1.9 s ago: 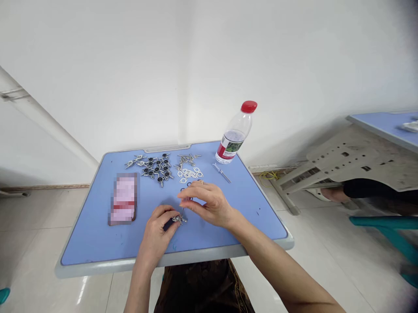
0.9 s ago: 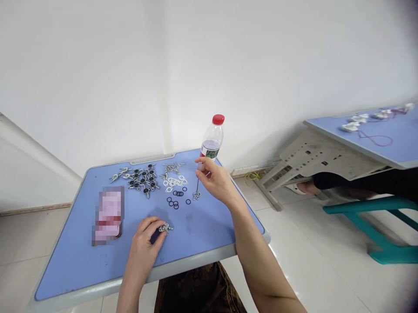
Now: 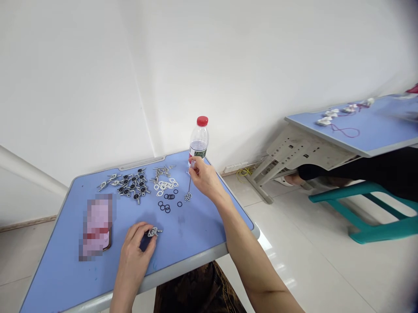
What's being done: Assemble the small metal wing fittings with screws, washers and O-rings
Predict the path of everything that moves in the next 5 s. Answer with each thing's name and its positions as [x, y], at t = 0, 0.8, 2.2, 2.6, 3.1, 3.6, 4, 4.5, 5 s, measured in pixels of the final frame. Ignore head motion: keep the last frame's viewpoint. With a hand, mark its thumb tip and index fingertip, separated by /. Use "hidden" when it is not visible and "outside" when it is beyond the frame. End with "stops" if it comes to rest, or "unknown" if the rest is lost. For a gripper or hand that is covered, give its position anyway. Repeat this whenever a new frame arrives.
small screwdriver with clear red handle: [191, 171] [186, 172] [171, 192] [164, 199] [160, 204] [158, 208] [155, 210] stops
metal wing fitting: [154, 232] [154, 232] [159, 237] [162, 238] [160, 237] stops
left hand: [153, 234]/[154, 229] [146, 242]/[153, 222] [157, 237]/[161, 234] [156, 242]/[163, 235] [157, 239]/[162, 234] stops
right hand: [192, 169]/[187, 161] [186, 167]/[187, 159] [172, 183]/[171, 173] [166, 196]/[163, 183] [163, 202]/[157, 188] [163, 206]/[152, 196] [162, 209]/[150, 201] [160, 213]/[148, 209] [164, 213]/[153, 209]

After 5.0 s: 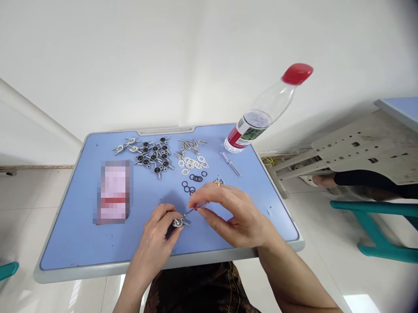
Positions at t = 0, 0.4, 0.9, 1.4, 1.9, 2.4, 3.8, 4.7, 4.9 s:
right hand: [203, 209]/[191, 205] [202, 210]/[190, 207] [202, 213]/[188, 212] [200, 215]/[185, 214] [195, 214]/[186, 212] [195, 214]/[186, 213] [200, 198]/[194, 194] [195, 209]/[190, 207] [196, 208]/[189, 205]

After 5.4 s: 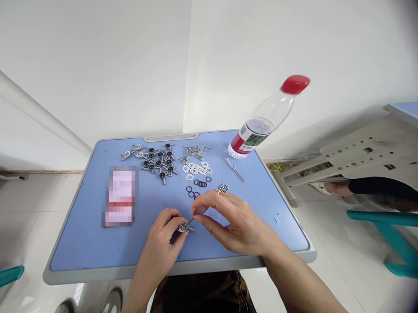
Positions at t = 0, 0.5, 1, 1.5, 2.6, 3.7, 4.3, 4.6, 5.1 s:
small screwdriver with clear red handle: [197, 214] [198, 214] [200, 207] [193, 220] [189, 230] [194, 225] [192, 231] [193, 240] [193, 237]
right hand: [200, 214]/[194, 210] [201, 215]/[194, 214] [201, 205]/[198, 201] [198, 217]/[180, 209] [194, 218]/[179, 216] [200, 215]/[187, 212] [193, 224]/[182, 220] [195, 235]/[182, 232] [195, 226]/[179, 223]

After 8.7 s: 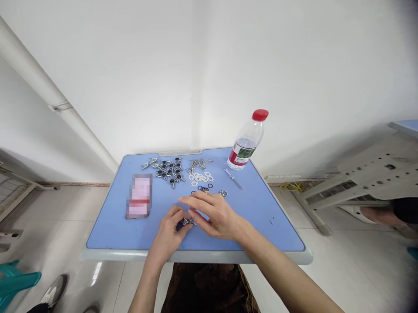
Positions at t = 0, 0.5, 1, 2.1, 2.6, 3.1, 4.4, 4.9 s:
small screwdriver with clear red handle: [193, 213] [194, 209] [192, 212] [193, 209] [192, 210] [192, 215] [195, 203] [195, 203]
right hand: [192, 209]/[180, 200] [192, 201]/[187, 198] [193, 206]/[181, 198] [192, 205]/[183, 199] [194, 207]/[183, 201] [194, 213]/[178, 205] [188, 201]/[192, 201] [187, 203]/[190, 200]

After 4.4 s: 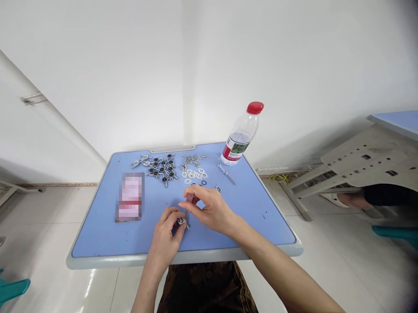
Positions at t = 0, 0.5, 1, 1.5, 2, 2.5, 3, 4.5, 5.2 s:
small screwdriver with clear red handle: [189, 203] [188, 202] [181, 194] [186, 194] [187, 204] [185, 209] [186, 209] [185, 207] [182, 210]
right hand: [182, 201]/[185, 201] [180, 203]/[183, 200] [173, 190]/[172, 181] [180, 192]/[179, 186] [188, 204]/[179, 208] [181, 207]/[182, 211] [189, 205]/[188, 208] [188, 206]/[171, 197] [181, 208]/[176, 208]

